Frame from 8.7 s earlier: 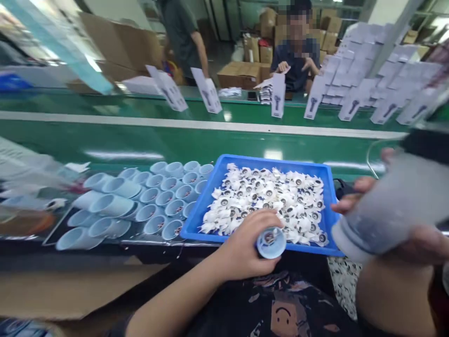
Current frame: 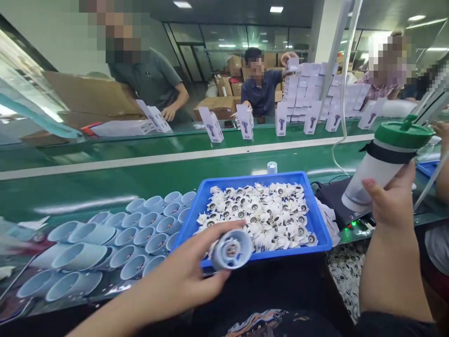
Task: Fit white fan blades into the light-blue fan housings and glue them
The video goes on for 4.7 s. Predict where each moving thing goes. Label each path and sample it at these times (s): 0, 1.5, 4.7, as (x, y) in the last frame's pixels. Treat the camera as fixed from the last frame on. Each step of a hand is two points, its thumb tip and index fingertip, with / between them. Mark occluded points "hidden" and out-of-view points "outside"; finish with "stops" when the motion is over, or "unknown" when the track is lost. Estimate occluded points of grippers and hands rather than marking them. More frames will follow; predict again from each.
translucent glue dispenser with green cap: (382, 167) (317, 207) hidden
light-blue fan housing: (232, 250) (207, 231) (234, 168)
left hand: (215, 265)/(233, 231) (226, 243)/(219, 223) (119, 272)/(92, 244)

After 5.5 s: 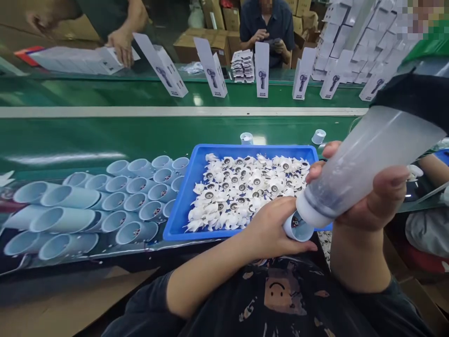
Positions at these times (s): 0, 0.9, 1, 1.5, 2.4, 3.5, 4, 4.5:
translucent glue dispenser with green cap: (372, 154) (369, 188) (369, 188) (369, 188) (369, 188) (369, 188) (365, 181) (362, 174)
light-blue fan housing: (299, 226) (215, 206) (217, 206) (219, 207) (242, 221) (165, 115) (191, 137) (191, 137)
light-blue fan housing: hidden hidden hidden hidden hidden hidden (183, 162) (230, 181)
white fan blade: hidden hidden hidden hidden (254, 215) (177, 118) hidden hidden
left hand: (319, 249)/(312, 215) (235, 211)/(228, 192) (236, 211)/(230, 193) (237, 214)/(232, 194) (253, 229)/(249, 206) (188, 130)/(168, 107) (179, 170)/(190, 153) (233, 193)/(236, 165)

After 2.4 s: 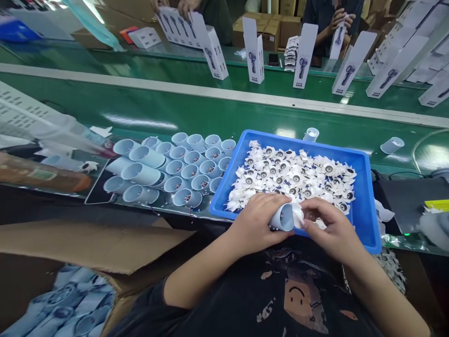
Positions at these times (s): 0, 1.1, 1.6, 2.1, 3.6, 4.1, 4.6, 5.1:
translucent glue dispenser with green cap: (438, 227) (438, 227) outside outside (426, 219) stops
light-blue fan housing: (283, 217) (242, 100) (256, 125) stops
light-blue fan housing: hidden hidden (228, 140) (311, 176) (232, 188) (247, 199) (282, 219) (280, 228)
white fan blade: (298, 215) (236, 103) hidden hidden hidden hidden hidden hidden
white fan blade: hidden hidden hidden hidden hidden (295, 197) (283, 218) (279, 225)
left hand: (293, 229)/(292, 204) (243, 116)/(231, 92) (226, 152)/(236, 138) (289, 190)/(298, 162) (254, 192)/(247, 171) (268, 210)/(260, 181) (292, 228)/(293, 205) (288, 226)/(293, 207)

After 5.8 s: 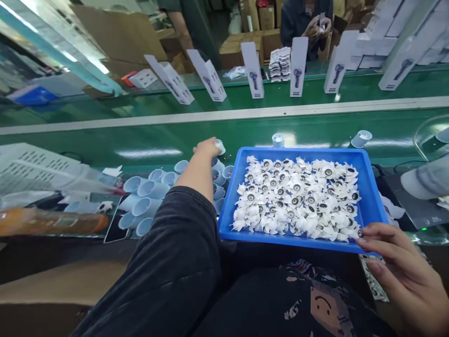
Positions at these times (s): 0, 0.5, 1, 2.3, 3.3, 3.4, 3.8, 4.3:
translucent glue dispenser with green cap: (428, 179) (447, 193) outside (405, 234) (405, 234) (405, 234) hidden hidden
light-blue fan housing: (256, 194) (229, 155) stops
light-blue fan housing: hidden hidden (333, 244) (268, 200) (285, 232) (287, 233) (287, 236) (232, 148)
white fan blade: hidden hidden hidden hidden (296, 230) (291, 233) (289, 234) (233, 146)

